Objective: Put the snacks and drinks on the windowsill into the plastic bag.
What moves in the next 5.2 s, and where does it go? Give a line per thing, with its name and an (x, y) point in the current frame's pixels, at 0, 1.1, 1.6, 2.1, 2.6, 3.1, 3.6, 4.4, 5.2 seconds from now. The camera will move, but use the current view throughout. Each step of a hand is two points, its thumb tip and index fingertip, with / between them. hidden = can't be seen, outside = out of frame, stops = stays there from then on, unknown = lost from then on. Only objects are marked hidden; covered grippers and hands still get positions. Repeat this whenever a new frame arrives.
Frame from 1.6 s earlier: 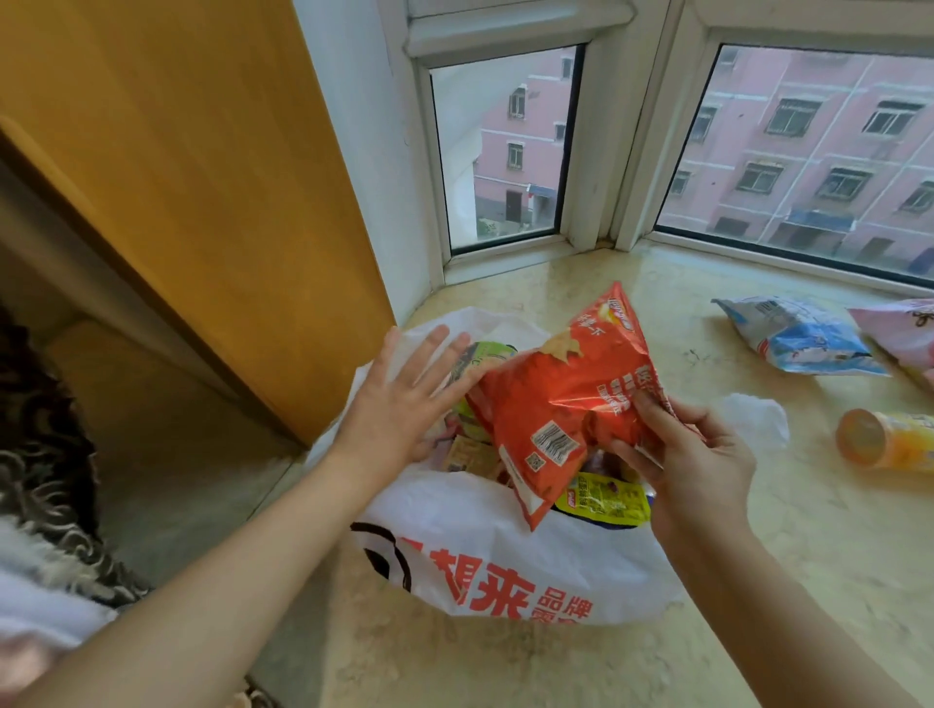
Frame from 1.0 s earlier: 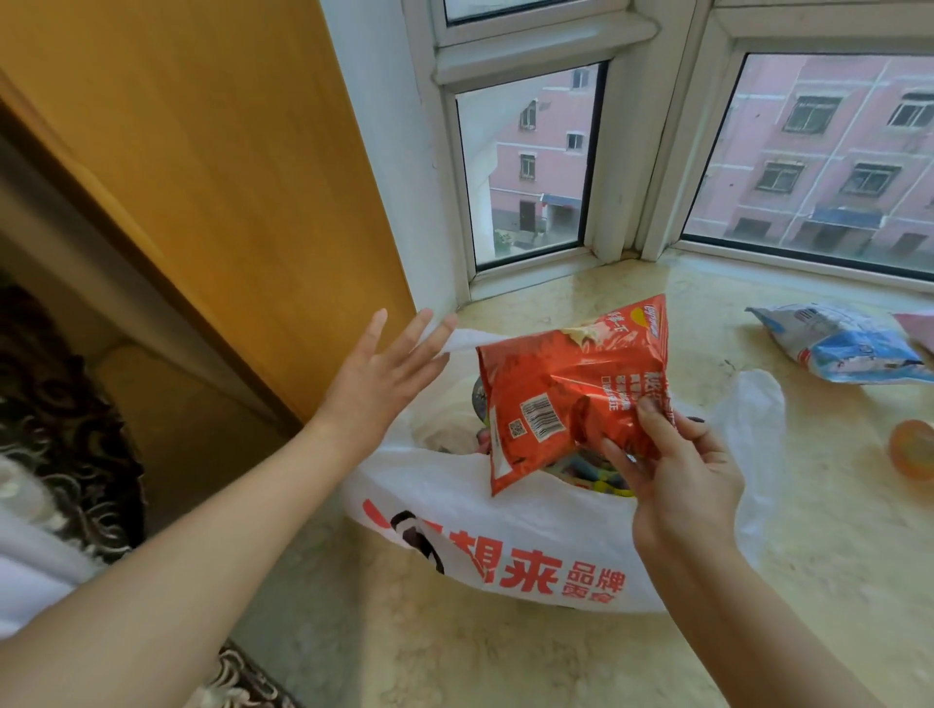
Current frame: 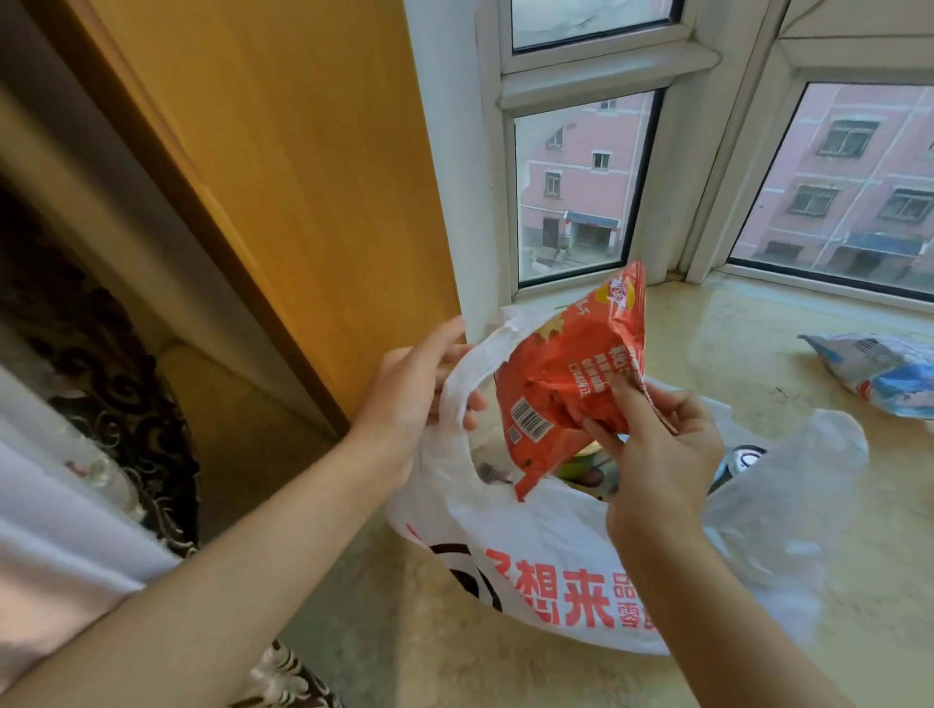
white plastic shopping bag: (576, 526) (560, 520) (608, 527) (609, 526) (618, 508) stops
red potato chip bag: (572, 377) (557, 392) (488, 421) (485, 428) (479, 417) stops
light blue and white snack bag: (880, 372) (880, 372) (880, 372) (880, 372) (880, 372) (880, 372) (880, 372) (880, 372) outside
left hand: (464, 323)/(488, 359) (499, 330)/(529, 327) (449, 328)/(477, 327) (437, 341)/(460, 342) (505, 347)/(515, 297) (735, 457)/(764, 401) outside outside outside/(906, 325)
right hand: (619, 379)/(632, 398) (571, 410)/(583, 425) (475, 494)/(481, 451) (456, 487)/(483, 438) (517, 453)/(545, 406) (811, 519)/(830, 469) outside outside outside

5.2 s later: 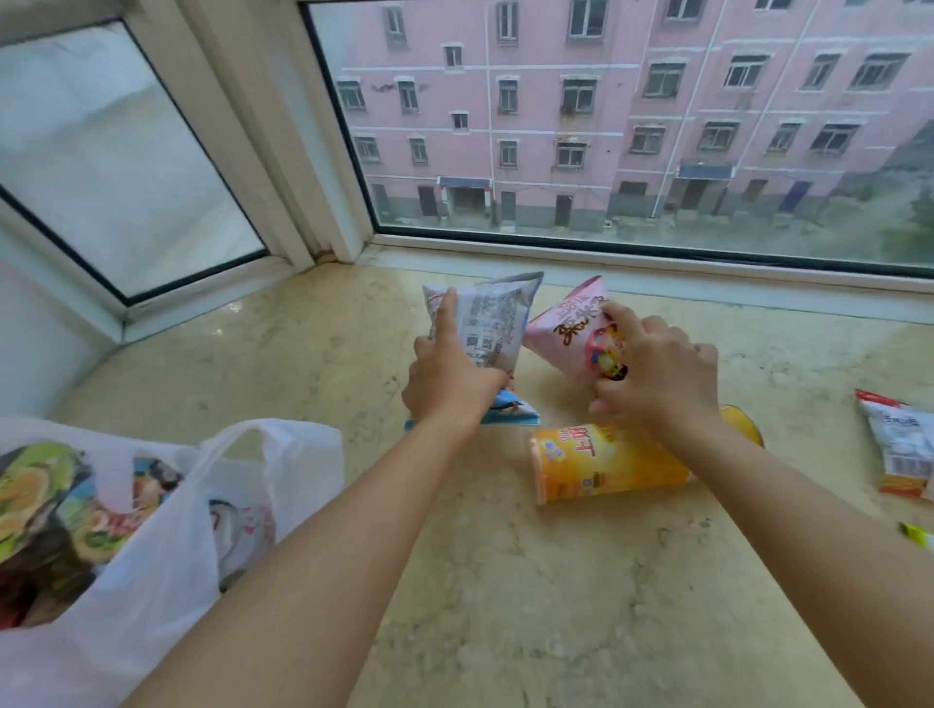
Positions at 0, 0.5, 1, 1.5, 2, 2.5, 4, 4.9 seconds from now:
white plastic shopping bag: (131, 584) (131, 584) (131, 584) (131, 584) (98, 646) (93, 653) (111, 676) (143, 618)
light blue and white snack bag: (482, 347) (23, 410) outside outside outside outside outside outside
pink snack bag: (587, 336) (342, 355) outside outside outside outside outside outside
left hand: (512, 374)/(449, 290) (89, 472)/outside outside outside outside outside outside outside/(50, 680)
right hand: (590, 390)/(611, 303) (353, 426)/(405, 298) outside outside outside outside outside/(67, 378) outside

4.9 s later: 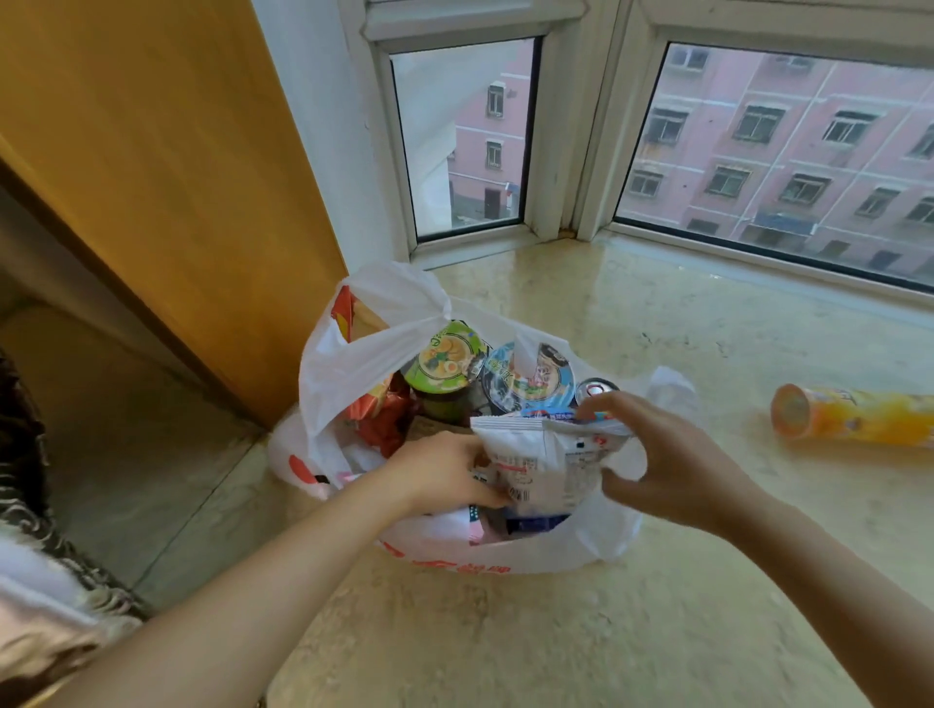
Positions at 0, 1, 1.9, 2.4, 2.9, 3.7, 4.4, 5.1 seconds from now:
white plastic shopping bag: (460, 467) (457, 439) stops
light blue and white snack bag: (543, 467) (552, 528) stops
yellow chip tube: (858, 416) (858, 416) (858, 416) (865, 416) (882, 358) (502, 439) (496, 461) (496, 461)
left hand: (514, 503)/(514, 464) (569, 434)/(564, 426) outside (866, 437)/(894, 381) (836, 378)/(926, 308) (470, 466)/(509, 386) (562, 399)/(567, 374) outside
right hand: (596, 476)/(574, 422) (604, 452)/(597, 409) outside outside outside (552, 464)/(543, 393) (662, 452)/(657, 408) outside

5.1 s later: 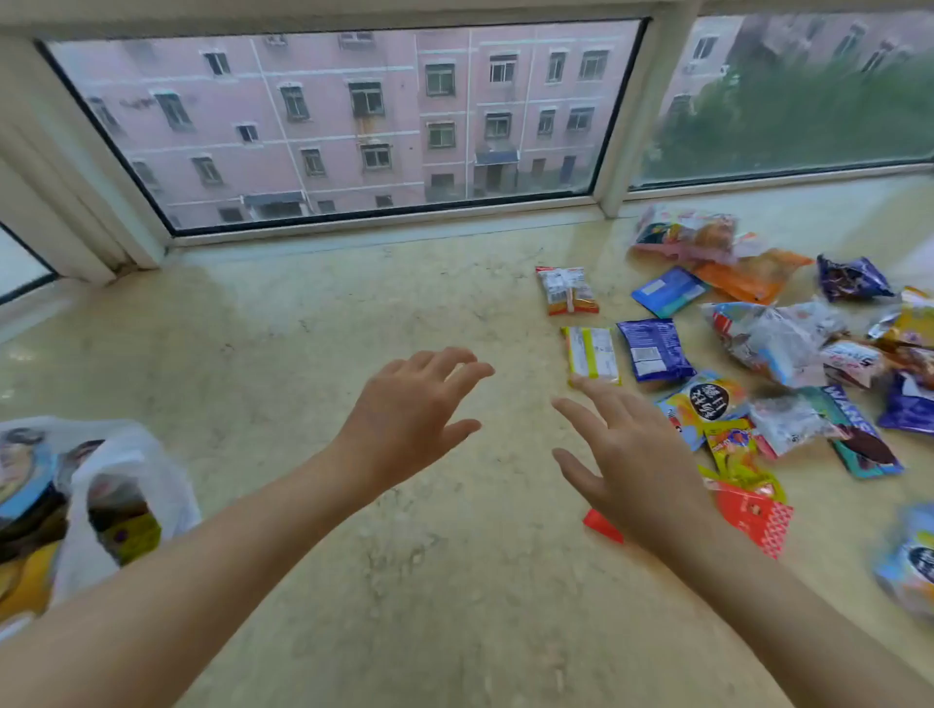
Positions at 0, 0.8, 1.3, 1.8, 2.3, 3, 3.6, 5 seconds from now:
yellow and white snack packet: (591, 355) (591, 355) (592, 352) (512, 362) (222, 379) outside outside (162, 516)
dark blue snack packet: (655, 349) (655, 349) (640, 357) (573, 365) (345, 374) outside (132, 523) (201, 553)
left hand: (470, 433)/(478, 374) (611, 358)/(572, 330) (610, 360)/(588, 341) (517, 359)/(505, 331) (216, 377)/(187, 333) outside outside (108, 515)/(117, 506)
right hand: (562, 456)/(566, 406) (665, 388)/(669, 356) (637, 355)/(665, 326) (586, 365)/(593, 321) (355, 371)/(365, 293) outside (131, 515)/(115, 477) (121, 487)/(139, 476)

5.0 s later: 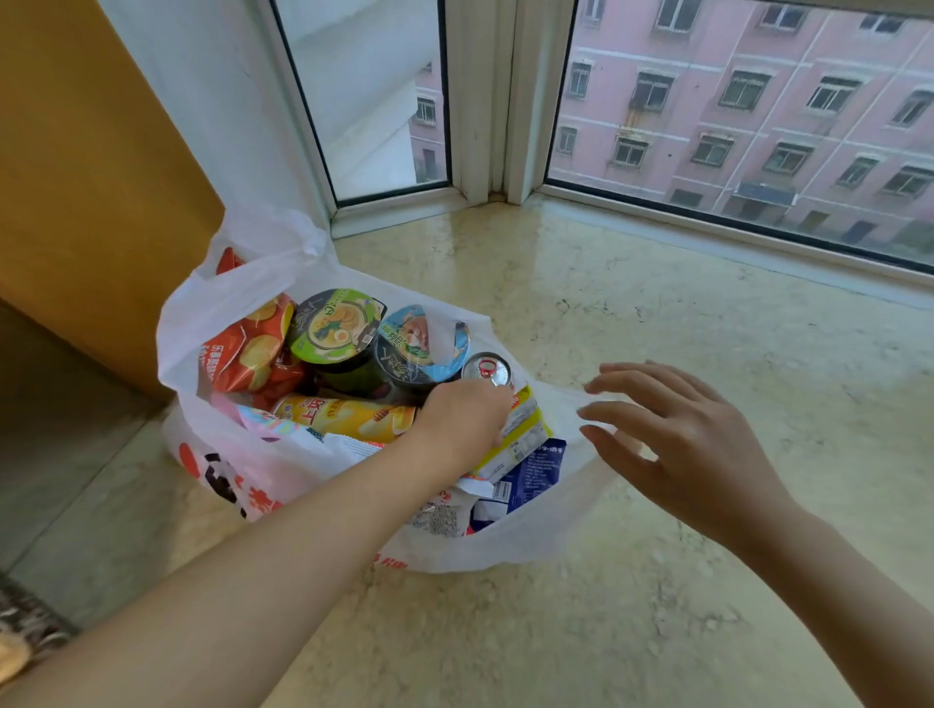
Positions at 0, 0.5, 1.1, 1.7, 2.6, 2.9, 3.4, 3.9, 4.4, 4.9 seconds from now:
yellow and white snack packet: (511, 435) (507, 443) (502, 452) stops
red snack pouch with clear window: outside outside outside outside (867, 695) (814, 641) (738, 534) (382, 302) (432, 322) (429, 342)
small yellow-green snack packet: hidden hidden hidden hidden outside outside outside (653, 405) (509, 402) (510, 493)
left hand: (489, 414)/(492, 409) (662, 403)/(658, 344) outside outside outside (897, 657)/(891, 604) (835, 572)/(761, 455) (362, 313)/(313, 230) (400, 324)/(382, 268) (392, 327)/(384, 275)
right hand: (588, 420)/(590, 414) (733, 456)/(724, 401) outside outside outside outside outside (615, 409)/(637, 290) (501, 410)/(508, 333) (552, 425)/(531, 331)

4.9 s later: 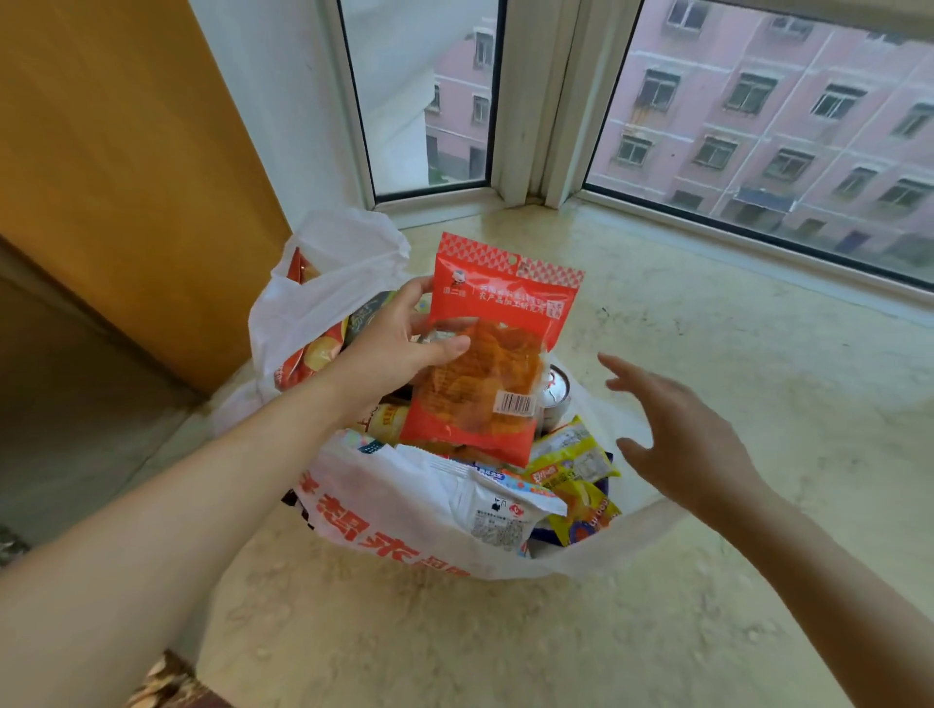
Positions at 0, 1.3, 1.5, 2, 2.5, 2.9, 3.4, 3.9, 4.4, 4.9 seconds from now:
red snack pouch with clear window: (489, 350) (626, 460) stops
left hand: (469, 338)/(458, 284) (639, 404)/(606, 327) (704, 381)/(676, 301) outside outside outside outside outside outside outside
right hand: (619, 441)/(603, 348) (744, 365)/(753, 320) (781, 393)/(796, 346) outside outside outside outside outside outside outside

